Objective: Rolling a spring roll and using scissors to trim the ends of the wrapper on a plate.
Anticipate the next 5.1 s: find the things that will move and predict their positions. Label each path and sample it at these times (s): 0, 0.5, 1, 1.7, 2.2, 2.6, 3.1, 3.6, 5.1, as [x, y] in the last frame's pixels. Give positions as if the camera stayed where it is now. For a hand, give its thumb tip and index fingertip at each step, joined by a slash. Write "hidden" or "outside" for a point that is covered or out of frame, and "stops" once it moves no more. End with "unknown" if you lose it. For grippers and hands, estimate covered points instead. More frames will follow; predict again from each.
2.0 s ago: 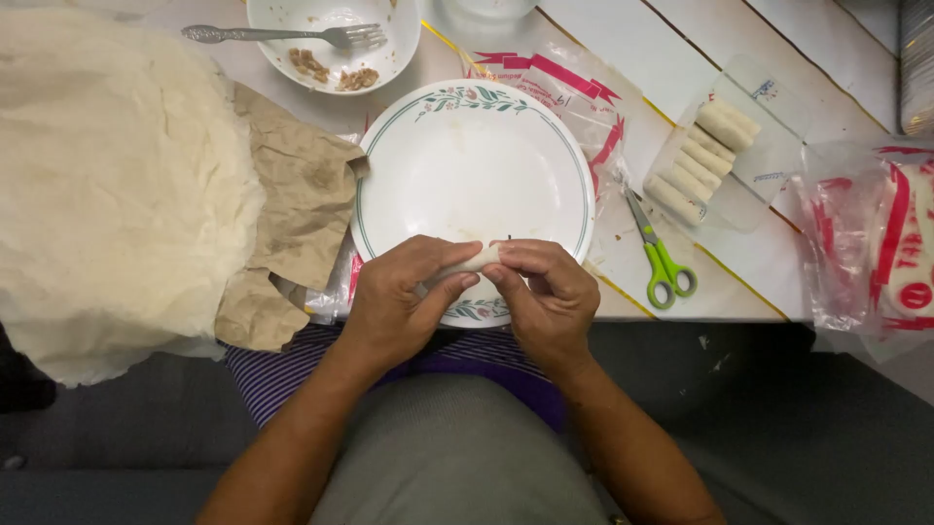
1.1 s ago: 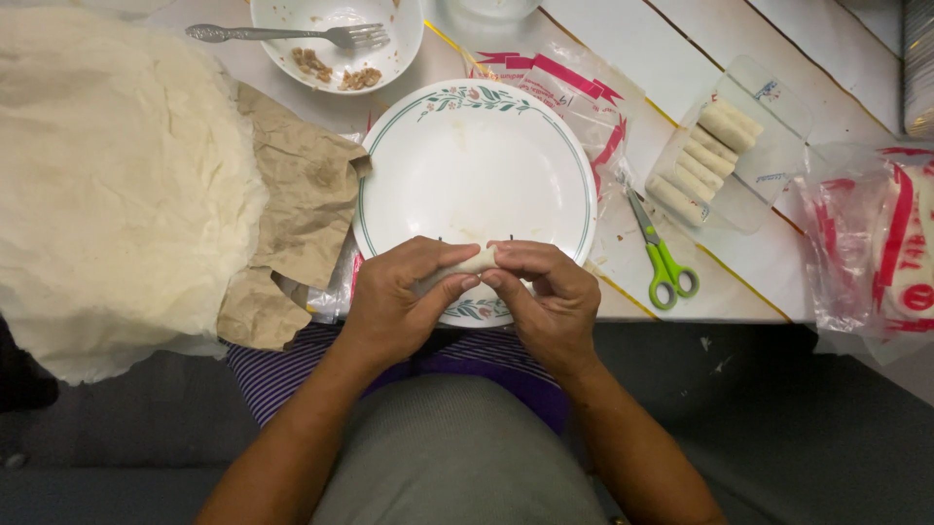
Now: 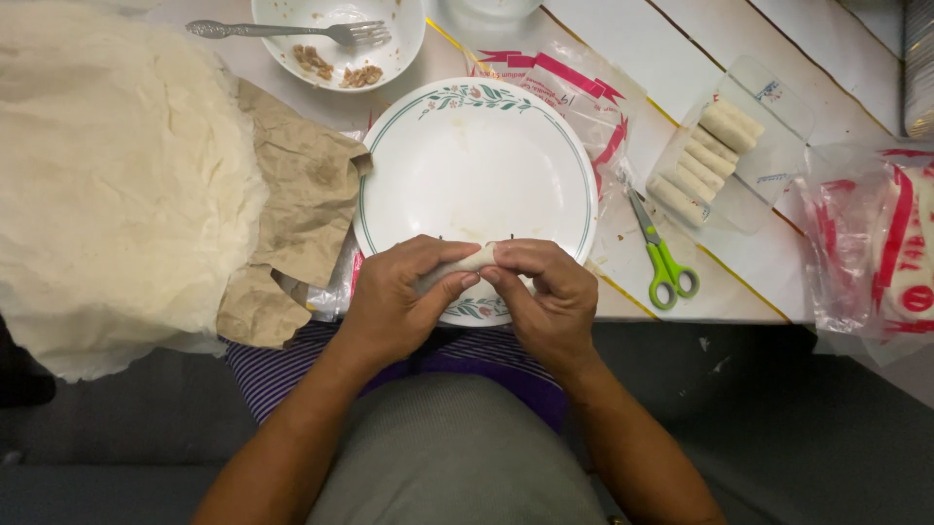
pale rolled spring roll: [460, 264] [458, 263] [461, 264] [460, 271] [451, 268] [452, 271] [453, 268] [456, 271] [484, 279]
left hand: [474, 275]/[480, 250] [471, 271]/[478, 246] [469, 271]/[480, 246] [473, 281]/[482, 249] [466, 276]/[470, 254] [468, 276]/[480, 255] [467, 274]/[479, 253] [473, 278]/[482, 252] [500, 286]/[514, 260]
right hand: [487, 270]/[499, 255] [482, 270]/[492, 259] [486, 274]/[506, 237] [478, 280]/[489, 244] [484, 280]/[501, 259] [479, 275]/[490, 263] [486, 286]/[508, 257] [488, 283]/[508, 245] [514, 296]/[526, 275]

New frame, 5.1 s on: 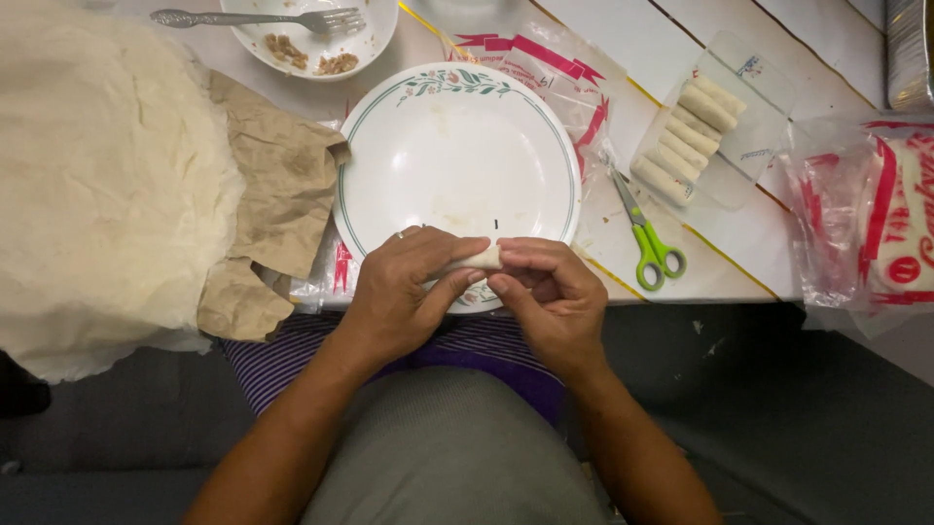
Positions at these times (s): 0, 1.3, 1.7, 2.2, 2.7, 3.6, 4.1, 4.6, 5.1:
pale rolled spring roll: [464, 261] [454, 282] [458, 282] [451, 271] [455, 274] [454, 270] [453, 272] [456, 267] [495, 249]
left hand: [480, 267]/[494, 241] [472, 292]/[473, 230] [472, 306]/[480, 243] [465, 291]/[475, 253] [479, 283]/[488, 259] [479, 281]/[484, 257] [479, 281]/[487, 261] [479, 274]/[485, 250] [511, 258]/[505, 237]
right hand: [496, 277]/[507, 256] [471, 301]/[468, 258] [480, 293]/[480, 253] [495, 284]/[513, 243] [482, 279]/[493, 267] [483, 276]/[494, 267] [486, 281]/[493, 271] [508, 273]/[519, 252] [503, 291]/[534, 211]

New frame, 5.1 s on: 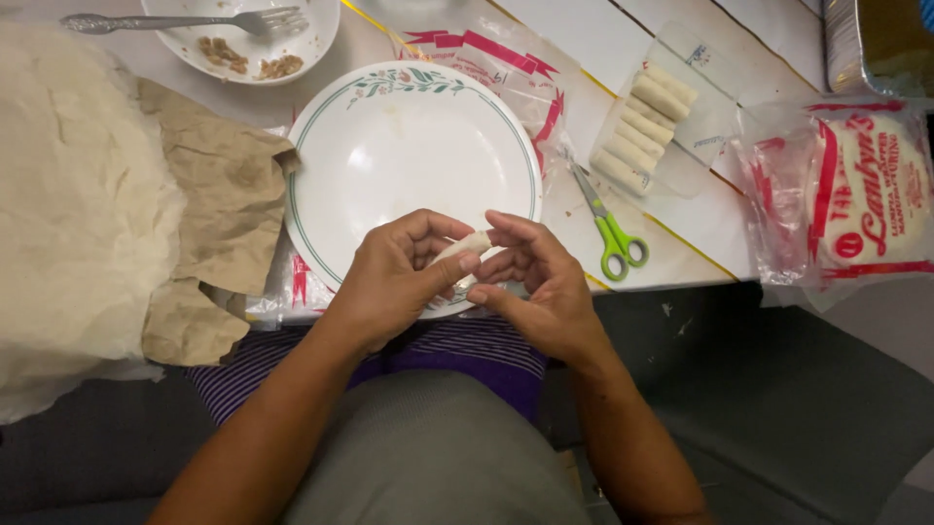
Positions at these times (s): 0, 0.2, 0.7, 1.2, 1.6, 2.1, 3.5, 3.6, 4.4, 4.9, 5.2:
pale rolled spring roll: [458, 252] [460, 255] [460, 226] [446, 219] [432, 221] [420, 226] [383, 226] [366, 223] [334, 217] stops
left hand: [475, 260]/[468, 238] [467, 237]/[476, 230] [443, 203]/[467, 196] [447, 217]/[442, 180] [431, 218]/[418, 179] [426, 231]/[410, 192] [400, 230]/[360, 181] [382, 223]/[340, 176] [349, 218]/[313, 172] stops
right hand: [469, 294]/[495, 211] [508, 267]/[535, 199] [537, 240]/[555, 202] [472, 269]/[484, 230] [426, 275]/[466, 229] [436, 262]/[466, 228] [436, 232]/[445, 190] [439, 188]/[455, 147] [394, 6]/outside [403, 4]/outside [413, 14]/outside

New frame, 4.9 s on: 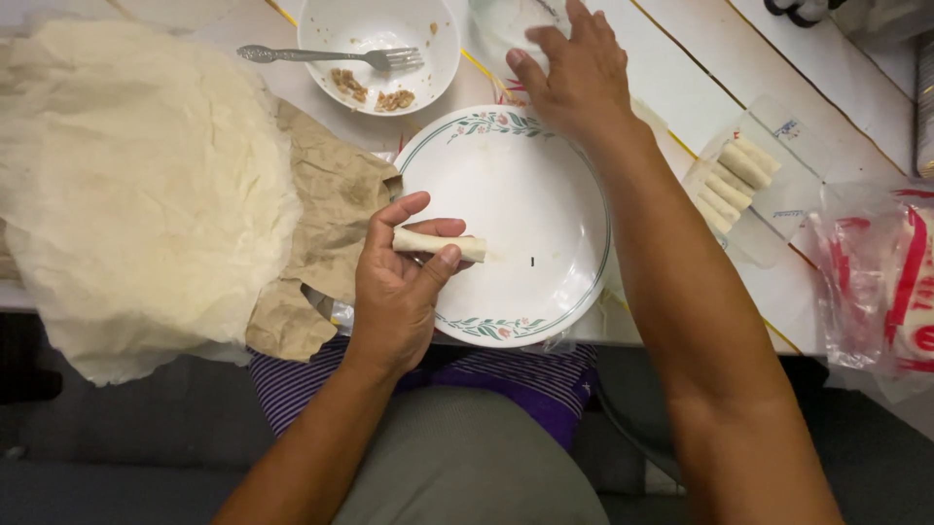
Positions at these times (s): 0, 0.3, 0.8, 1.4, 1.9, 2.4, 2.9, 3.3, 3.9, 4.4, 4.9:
pale rolled spring roll: [439, 245] [440, 242] [434, 242] [447, 231] [457, 250] [460, 255] [468, 265] stops
left hand: [453, 248]/[426, 201] [456, 246]/[425, 198] [448, 245]/[422, 200] [461, 231]/[429, 193] [473, 248]/[442, 209] [474, 256]/[450, 215] [480, 265]/[460, 222] [481, 266]/[457, 222] [478, 261]/[453, 222] [475, 261]/[454, 220] [486, 268]/[458, 219]
right hand: [516, 54]/[531, 34] [522, 63]/[534, 41] [538, 59]/[538, 51] [528, 241]/[555, 211] [484, 271]/[494, 255] [485, 276]/[499, 258] [521, 272]/[505, 258] [517, 268]/[506, 248] [501, 277]/[510, 249] [500, 299]/[507, 247] [496, 284]/[502, 265]

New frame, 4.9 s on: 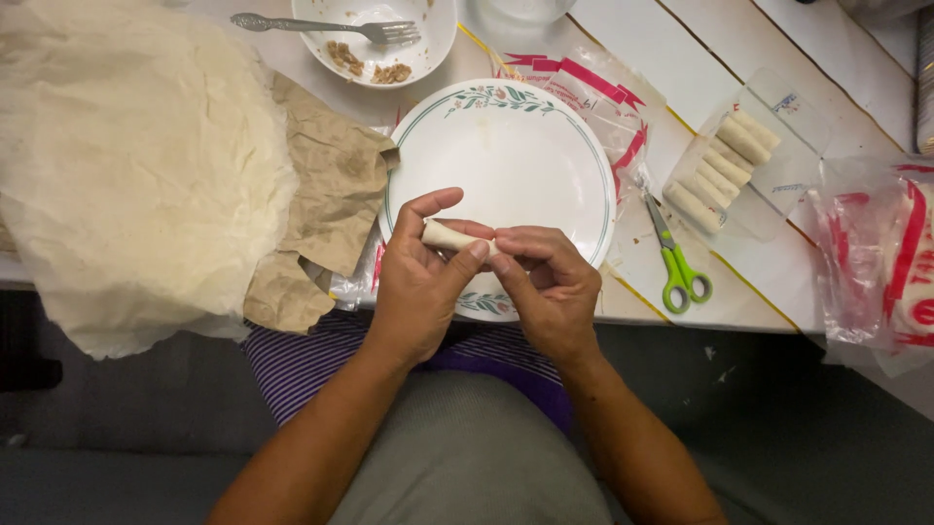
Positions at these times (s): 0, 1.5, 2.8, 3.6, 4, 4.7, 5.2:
pale rolled spring roll: [463, 244] [472, 251] [459, 244] [468, 238] [486, 267] [495, 281] [496, 274]
left hand: [485, 242]/[456, 195] [489, 264]/[455, 204] [478, 258]/[482, 230] [485, 267]/[485, 243] [490, 296]/[495, 270] [492, 307]/[495, 264] [486, 307]/[494, 260]
right hand: [495, 258]/[501, 239] [501, 272]/[508, 255] [508, 272]/[494, 252] [479, 289]/[486, 270] [492, 301]/[513, 240] [514, 293]/[541, 263] [515, 280]/[542, 251]

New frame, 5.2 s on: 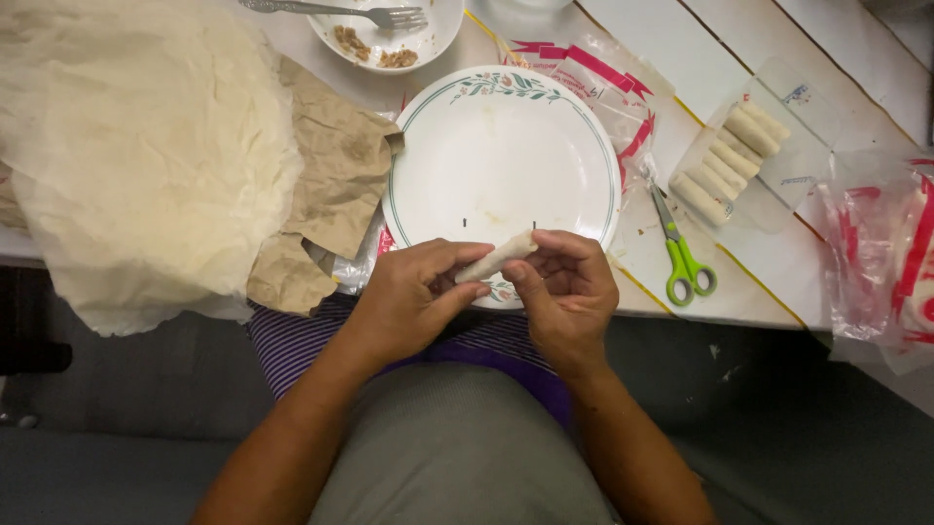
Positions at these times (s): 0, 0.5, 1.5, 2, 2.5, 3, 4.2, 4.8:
pale rolled spring roll: [495, 258] [493, 263] [497, 272] [495, 272] [499, 266] [497, 262] [489, 277] [484, 243]
left hand: [484, 291]/[493, 244] [483, 291]/[491, 254] [490, 315]/[498, 255] [484, 301]/[495, 252] [487, 306]/[491, 256] [492, 275]/[496, 248] [511, 282]/[517, 256] [485, 227]/[503, 233]
right hand: [514, 264]/[542, 235] [515, 272]/[542, 238] [524, 277]/[539, 269] [525, 272]/[540, 268] [533, 257]/[543, 254] [530, 255]/[539, 252] [609, 254]/[628, 242] [687, 288]/[699, 275]

